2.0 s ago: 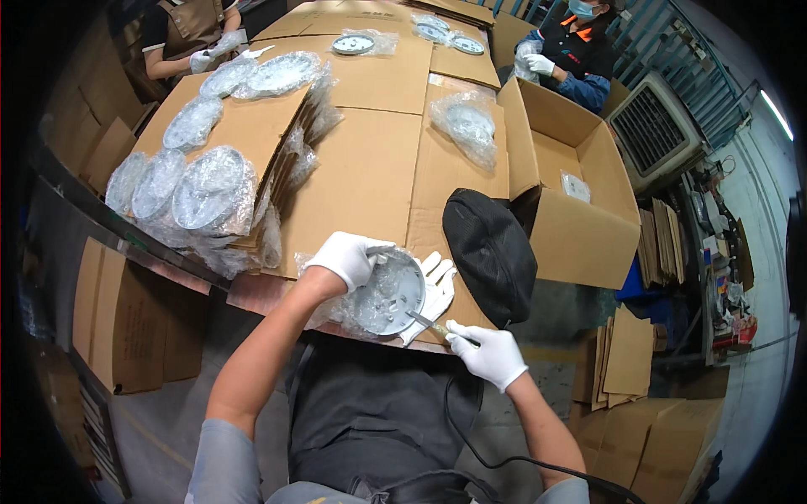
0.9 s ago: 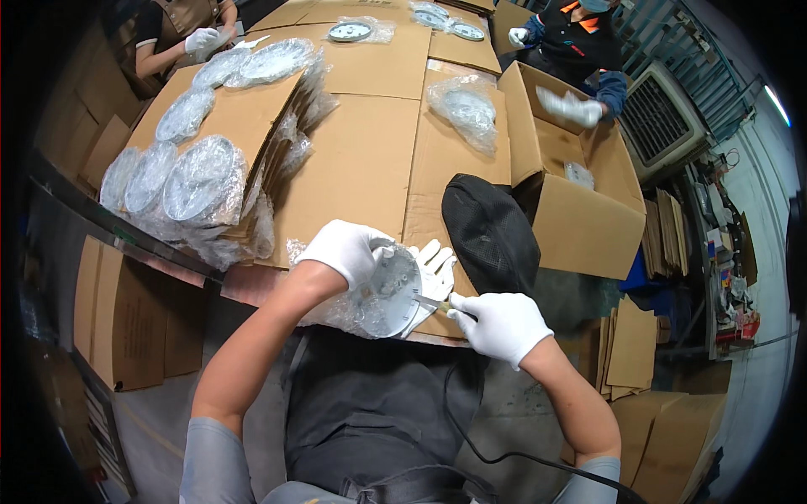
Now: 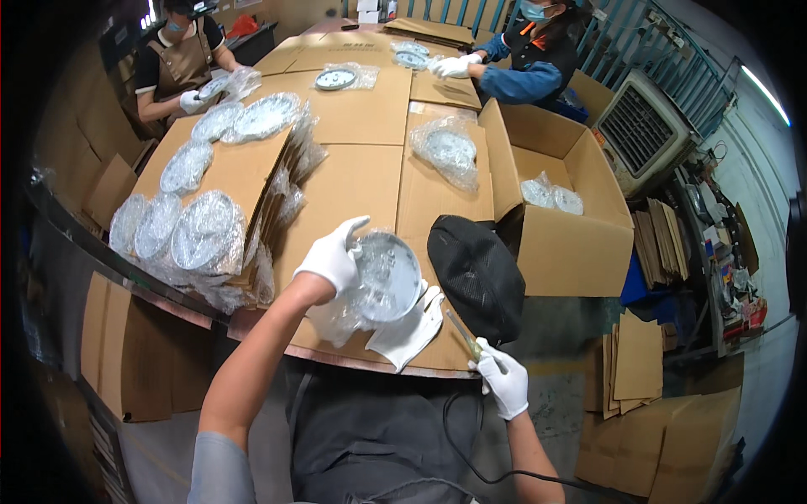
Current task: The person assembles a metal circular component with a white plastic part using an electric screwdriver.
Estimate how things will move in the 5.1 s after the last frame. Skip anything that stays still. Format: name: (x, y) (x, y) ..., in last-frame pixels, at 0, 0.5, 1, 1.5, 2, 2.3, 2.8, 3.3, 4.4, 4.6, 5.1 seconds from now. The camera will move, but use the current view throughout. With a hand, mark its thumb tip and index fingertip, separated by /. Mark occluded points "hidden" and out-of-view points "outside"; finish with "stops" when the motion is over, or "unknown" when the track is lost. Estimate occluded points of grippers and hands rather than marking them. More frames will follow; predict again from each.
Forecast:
round metal plate with bubble wrap: (382, 277) (427, 140) (433, 168) (449, 146) (444, 152) stops
round metal plate with bubble wrap: (207, 232) (207, 232) (207, 232) (207, 232) (203, 231) (253, 285) (406, 368) (417, 378) (405, 332) (398, 330) (411, 349)
metal hand tool with yellowish handle: (472, 344) (481, 356) (482, 354) (497, 355) (503, 343) (524, 325) (472, 321) (473, 313) (423, 420) (445, 402) (480, 328)
left hand: (350, 253)/(363, 221) (398, 134)/(400, 125) (410, 150)/(416, 146) (437, 155)/(433, 141) (246, 257)/(227, 245) (299, 314)/(292, 317) (382, 387)/(367, 373) (384, 351)/(385, 322) (381, 333)/(389, 319) (367, 328)/(376, 318) (371, 338)/(370, 318)
right hand: (482, 358)/(480, 344) (490, 370)/(488, 356) (491, 369)/(487, 353) (504, 371)/(503, 355) (511, 358)/(509, 338) (499, 348)/(504, 317) (444, 339)/(448, 333) (457, 337)/(440, 335) (394, 401)/(393, 399) (426, 389)/(421, 378) (450, 343)/(456, 323)

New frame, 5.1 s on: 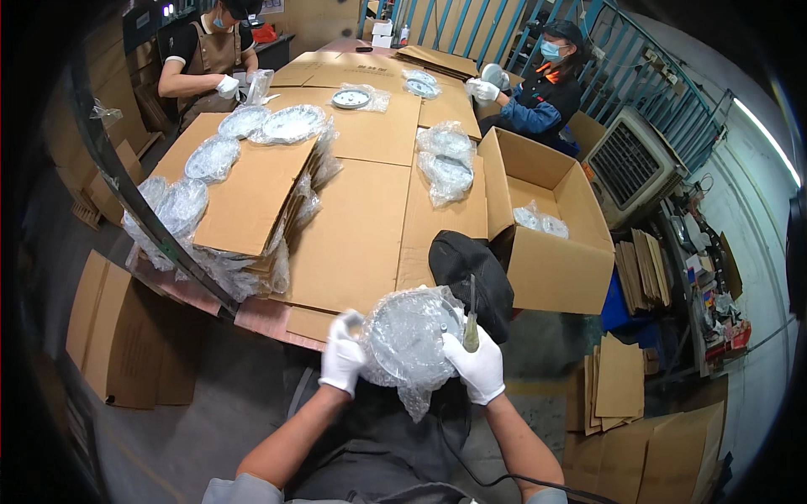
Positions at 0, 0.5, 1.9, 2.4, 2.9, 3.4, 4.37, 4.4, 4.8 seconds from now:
round metal plate with bubble wrap: (414, 338) (389, 320) (405, 323) (370, 328) (396, 323) (403, 321) (394, 319) stops
metal hand tool with yellowish handle: (472, 328) (443, 343) (455, 322) (439, 325) (447, 343) (441, 345) (438, 347) (438, 347) (436, 356)
left hand: (371, 334)/(371, 316) (374, 343)/(375, 327) (349, 311)/(352, 303) (339, 307)/(341, 290) (372, 308)/(388, 286) (388, 305)/(406, 287) (375, 298)/(393, 283) (377, 298)/(395, 283) (370, 302)/(385, 282)
right hand: (445, 339)/(450, 324) (424, 362)/(421, 354) (433, 334)/(439, 323) (428, 334)/(437, 330) (455, 354)/(457, 327) (458, 358)/(458, 350) (453, 355)/(454, 350) (453, 356)/(455, 353) (447, 364)/(443, 355)

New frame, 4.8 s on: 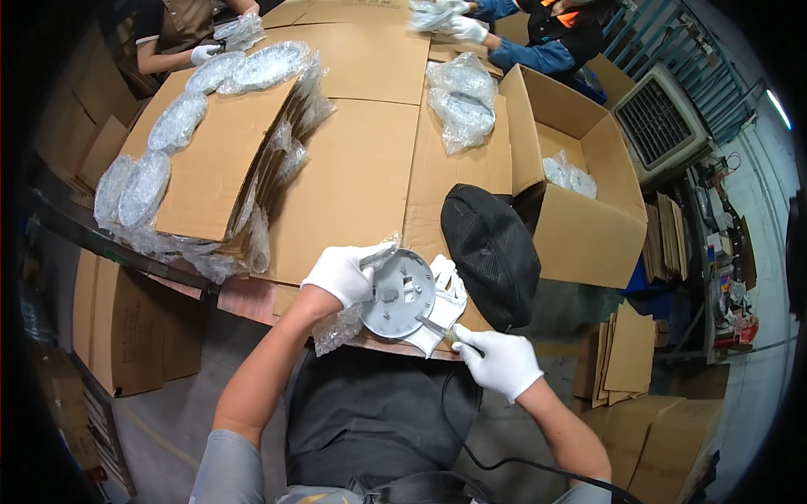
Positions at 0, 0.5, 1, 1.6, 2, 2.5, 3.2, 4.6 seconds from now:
metal hand tool with yellowish handle: (450, 336) (443, 342) (461, 317) (455, 323) (457, 327) (448, 335) (444, 343) (455, 329)
left hand: (374, 271)/(391, 246) (367, 283)/(354, 252) (399, 262)/(406, 259) (361, 271)/(372, 252) (368, 256)/(382, 241) (382, 260)/(399, 248) (363, 277)/(361, 250) (365, 274)/(372, 241)
right hand: (462, 348)/(458, 335) (453, 357)/(456, 337) (473, 331)/(477, 325) (467, 335)/(466, 328) (470, 340)/(470, 322) (459, 345)/(459, 332) (457, 359)/(459, 338) (465, 343)/(468, 326)

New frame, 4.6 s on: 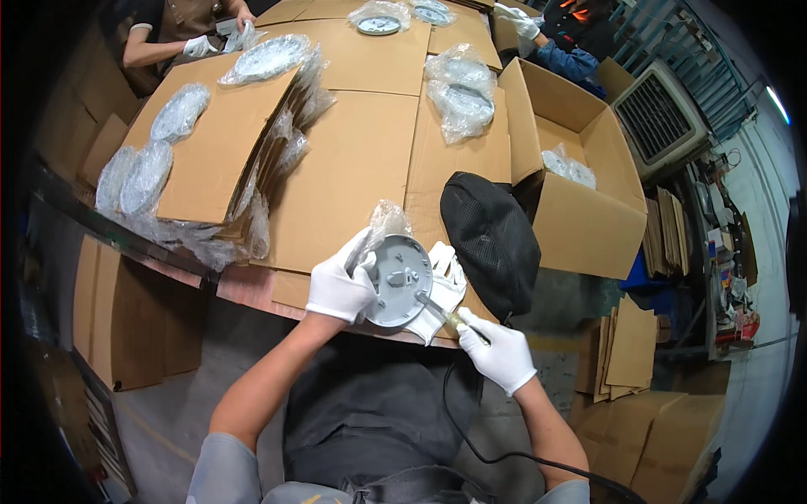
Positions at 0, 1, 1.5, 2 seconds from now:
metal hand tool with yellowish handle: (451, 319) (438, 330) (458, 320) (455, 303)
left hand: (361, 264)/(368, 232) (360, 274)/(344, 239) (376, 250)/(389, 238) (390, 242)/(402, 236)
right hand: (462, 333)/(465, 316) (445, 340)/(447, 325) (473, 333)/(473, 316) (467, 316)/(471, 315)

